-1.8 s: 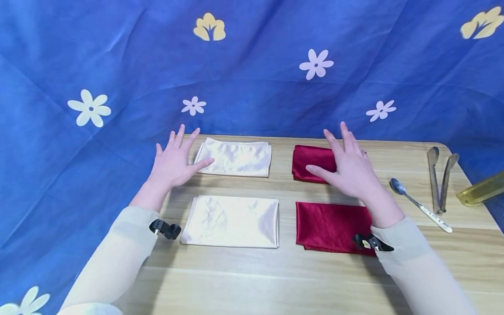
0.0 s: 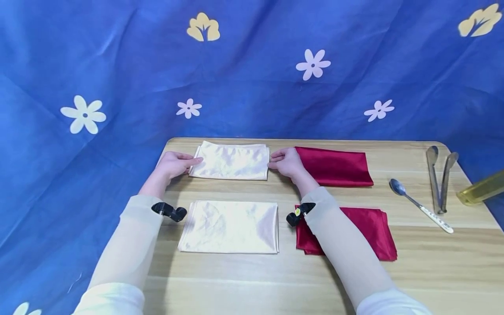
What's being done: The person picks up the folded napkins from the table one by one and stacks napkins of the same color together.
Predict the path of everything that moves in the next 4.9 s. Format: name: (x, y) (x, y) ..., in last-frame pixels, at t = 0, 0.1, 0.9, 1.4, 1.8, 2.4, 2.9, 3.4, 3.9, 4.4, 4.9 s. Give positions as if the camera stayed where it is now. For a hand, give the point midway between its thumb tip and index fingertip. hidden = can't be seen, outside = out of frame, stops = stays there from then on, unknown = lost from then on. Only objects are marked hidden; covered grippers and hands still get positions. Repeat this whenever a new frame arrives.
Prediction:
left hand: (183, 158) (183, 159) (182, 161) (183, 163) (182, 163) (181, 161) (181, 160) (179, 159) (177, 161) (175, 164) (175, 169)
right hand: (256, 160) (256, 161) (251, 165) (247, 164) (245, 166) (247, 163) (248, 161) (250, 161) (252, 161) (253, 164) (256, 169)

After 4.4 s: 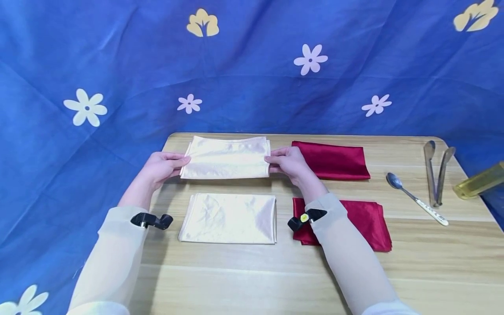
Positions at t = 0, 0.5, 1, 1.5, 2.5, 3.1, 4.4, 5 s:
folded white satin napkin: (228, 158) (229, 163) (229, 170) (230, 182) (231, 203) (231, 211) (229, 215) (228, 214)
left hand: (176, 158) (175, 162) (174, 169) (174, 180) (176, 202) (175, 210) (172, 212) (168, 206)
right hand: (252, 157) (254, 163) (257, 171) (261, 184) (260, 205) (260, 213) (257, 217) (261, 211)

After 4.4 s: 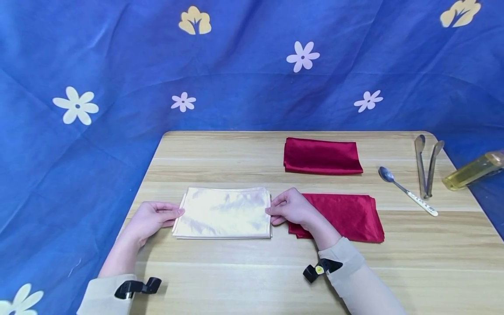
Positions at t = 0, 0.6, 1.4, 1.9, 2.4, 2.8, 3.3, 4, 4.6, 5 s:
left hand: (167, 211) (164, 205) (176, 183) (198, 172) (225, 164) (246, 160) (266, 156) (275, 157) (280, 161) (279, 164)
right hand: (252, 213) (257, 207) (292, 185) (324, 175) (351, 166) (364, 162) (362, 156) (346, 158) (345, 162) (342, 163)

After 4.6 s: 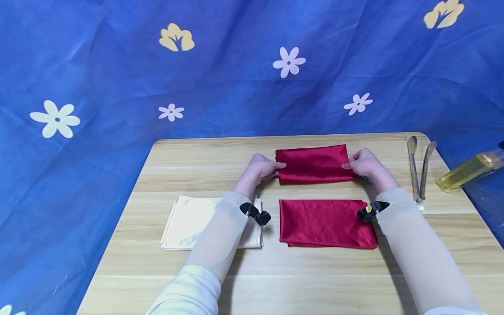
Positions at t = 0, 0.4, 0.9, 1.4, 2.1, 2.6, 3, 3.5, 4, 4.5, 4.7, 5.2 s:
folded red satin napkin: (314, 165) (314, 168) (311, 166) (310, 167) (315, 167) (319, 175) (324, 180) (326, 191) (329, 204) (330, 214) (330, 217) (329, 220)
left hand: (270, 167) (270, 170) (266, 165) (264, 165) (263, 167) (264, 176) (266, 182) (267, 193) (271, 207) (273, 218) (273, 220) (273, 223)
right hand: (336, 166) (333, 167) (329, 164) (331, 161) (338, 159) (347, 170) (355, 176) (359, 188) (362, 202) (362, 213) (360, 216) (357, 221)

